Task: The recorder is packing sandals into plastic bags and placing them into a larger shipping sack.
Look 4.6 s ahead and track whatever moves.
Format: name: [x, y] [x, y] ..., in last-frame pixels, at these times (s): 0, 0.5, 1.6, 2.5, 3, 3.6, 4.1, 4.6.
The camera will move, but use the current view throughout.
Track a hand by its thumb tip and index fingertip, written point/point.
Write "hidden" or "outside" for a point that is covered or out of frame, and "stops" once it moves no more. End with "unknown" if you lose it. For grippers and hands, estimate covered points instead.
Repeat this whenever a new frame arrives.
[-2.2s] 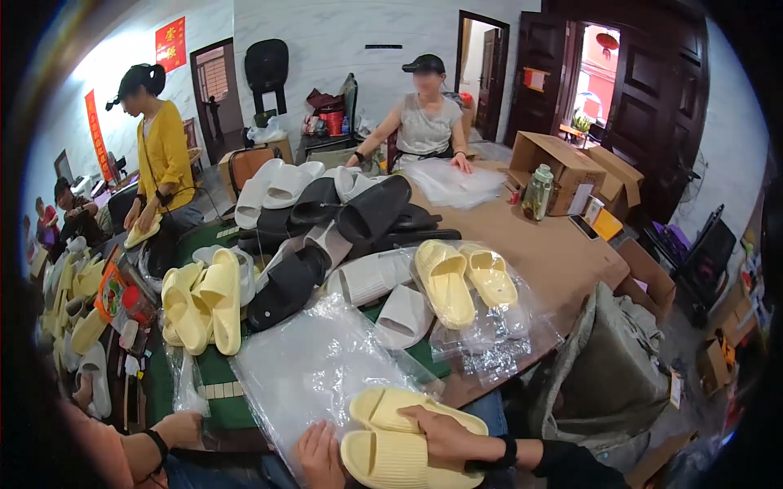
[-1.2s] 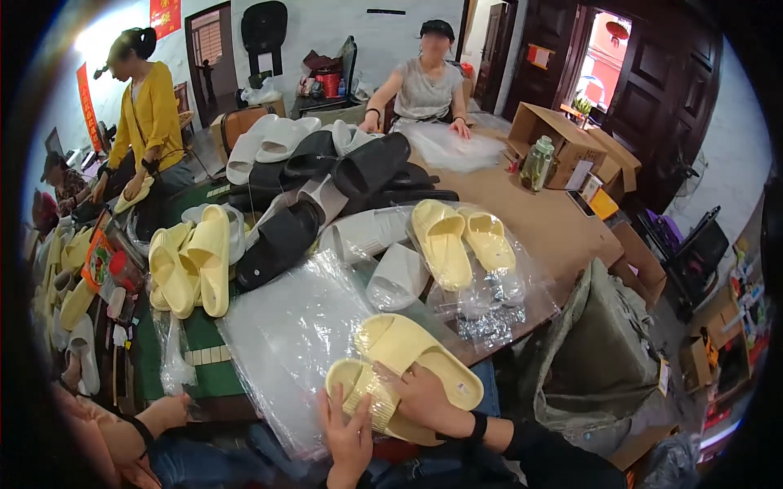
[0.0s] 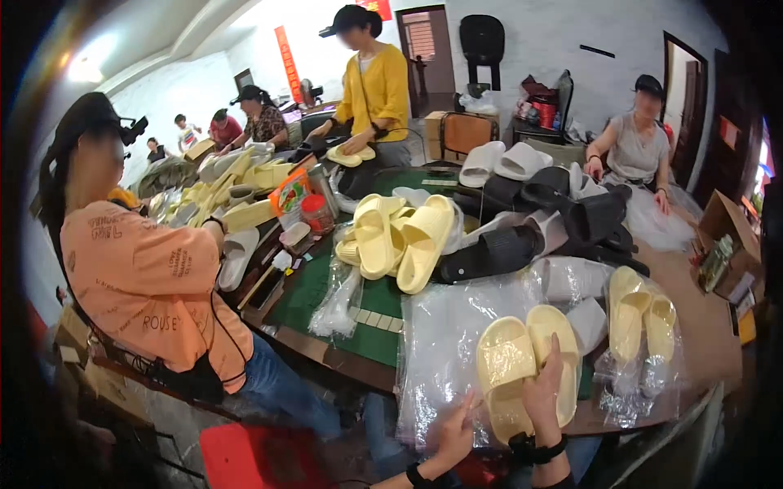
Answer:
pair of yellow sandals: [527, 370] [514, 370] [503, 347] [503, 343] [501, 341] [497, 338] stops
right hand: [521, 371]/[550, 339] [494, 447]/[503, 401] [520, 409]/[521, 385] [511, 403]/[518, 384] [496, 401]/[515, 378] [528, 398]/[536, 372] [528, 387]/[544, 363] [527, 389]/[541, 366]

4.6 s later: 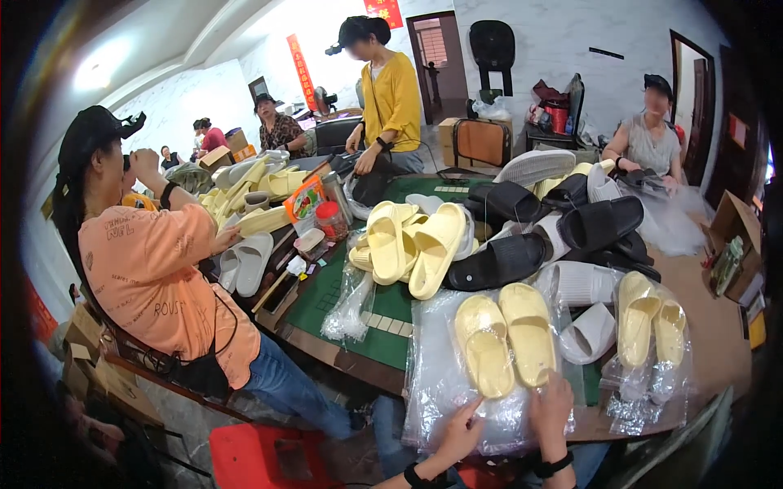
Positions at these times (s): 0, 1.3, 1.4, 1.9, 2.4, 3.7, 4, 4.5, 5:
pair of yellow sandals: [505, 339] [501, 355] [503, 354] [507, 351] [426, 385] [690, 312] stops
clear plastic bag: [499, 361] [497, 367] [498, 368] [500, 366] [434, 395] [689, 319] stops
left hand: [482, 420]/[479, 395] [493, 429]/[490, 408] [494, 432]/[494, 408] [482, 428]/[482, 405] [474, 435]/[478, 415] [468, 422]/[470, 400] [469, 433]/[472, 408] outside [459, 330]/[457, 308]
right hand: [536, 394]/[551, 372] [503, 426]/[505, 387] [511, 420]/[508, 387] [536, 415]/[537, 386] [513, 435]/[509, 404] [591, 349]/[606, 325] [470, 393]/[475, 374] stops

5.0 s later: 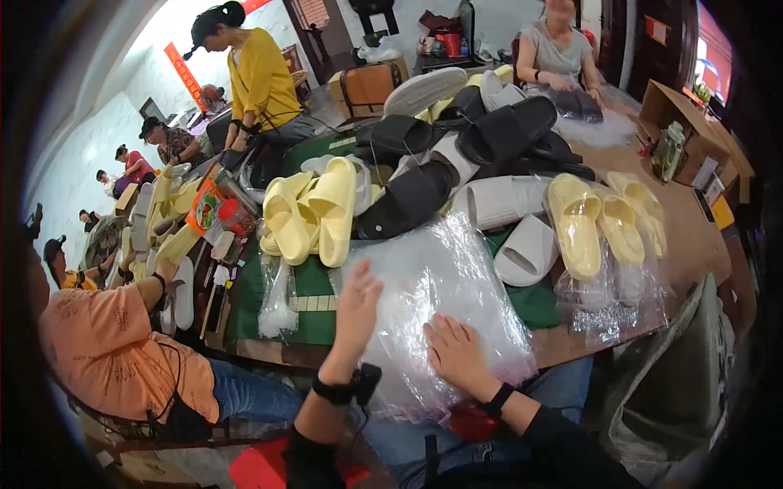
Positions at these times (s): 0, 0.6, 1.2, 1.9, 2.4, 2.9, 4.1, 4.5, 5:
pair of yellow sandals: [311, 214] [309, 216] [309, 218] [313, 154] [410, 270] stops
left hand: [380, 292]/[372, 269] [341, 242]/[317, 225] [316, 250]/[288, 237] [314, 213]/[297, 196] [309, 240]/[275, 227] [202, 208]/[208, 204] outside [414, 483]/[430, 469] outside
right hand: [428, 351]/[426, 329] [422, 364]/[422, 336] [421, 366]/[419, 337] [424, 360]/[424, 332] [419, 363]/[421, 335] [423, 357]/[425, 328] [423, 366]/[424, 338] [421, 366]/[422, 338] [414, 361]/[416, 331]

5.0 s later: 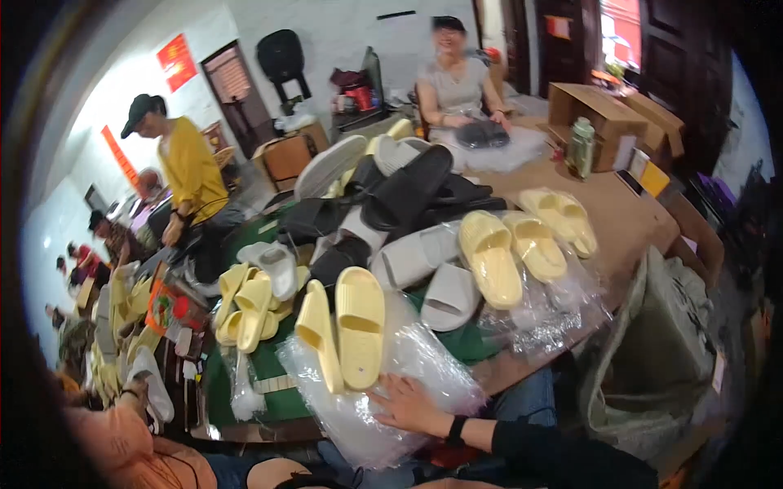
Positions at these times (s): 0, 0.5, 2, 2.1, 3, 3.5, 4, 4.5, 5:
right hand: [378, 414]/[373, 388] [378, 415]/[372, 388] [381, 410]/[374, 385] [381, 411]/[375, 385] [394, 408]/[386, 384] [389, 407]/[381, 383] [389, 408]/[382, 384] [390, 409]/[383, 384] [385, 414]/[378, 391]

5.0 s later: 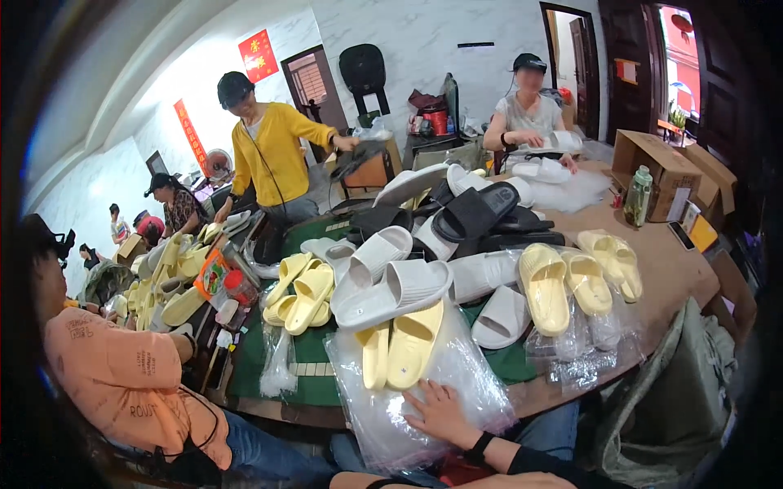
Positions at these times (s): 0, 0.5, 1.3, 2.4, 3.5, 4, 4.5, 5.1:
pair of yellow sandals: [399, 342] [399, 342] [399, 342] [399, 342] [399, 342] [399, 342] [399, 342] [400, 325]
pair of light gray sandals: [385, 281] [385, 281] [376, 278] [325, 304] [321, 318] stops
left hand: outside outside/[576, 475] [380, 269]/[377, 259] [351, 313]/[332, 285] unknown

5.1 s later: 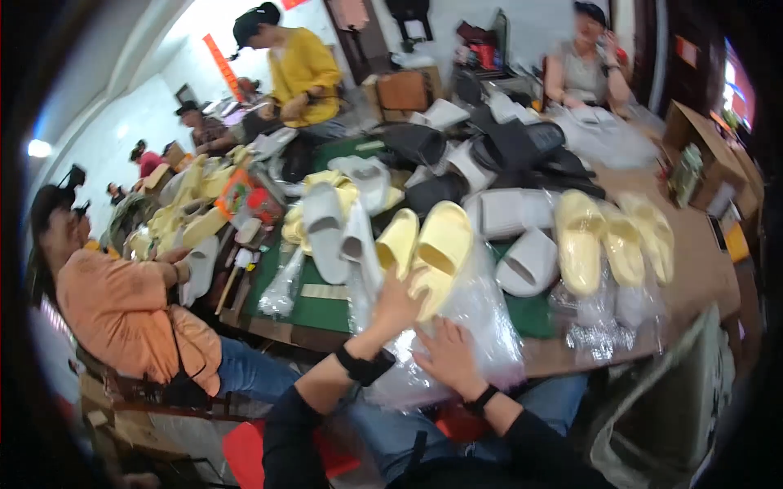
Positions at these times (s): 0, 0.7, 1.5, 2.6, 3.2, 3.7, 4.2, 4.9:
pair of yellow sandals: [423, 257] [435, 254] [363, 153] [368, 174] stops
pair of light gray sandals: [341, 238] [341, 238] [341, 238] [341, 238] [341, 238] [355, 250] [335, 236] [439, 283]
left hand: [425, 291]/[424, 267] [438, 266]/[429, 251] [390, 164]/[375, 152] outside [364, 303]/[352, 263] [358, 254]/[343, 224] [340, 259]/[312, 216] [477, 306]/[449, 263]
right hand: [415, 355]/[418, 329] [424, 353]/[429, 329] [424, 356]/[427, 330] [426, 353]/[427, 327] [430, 356]/[432, 331] stops

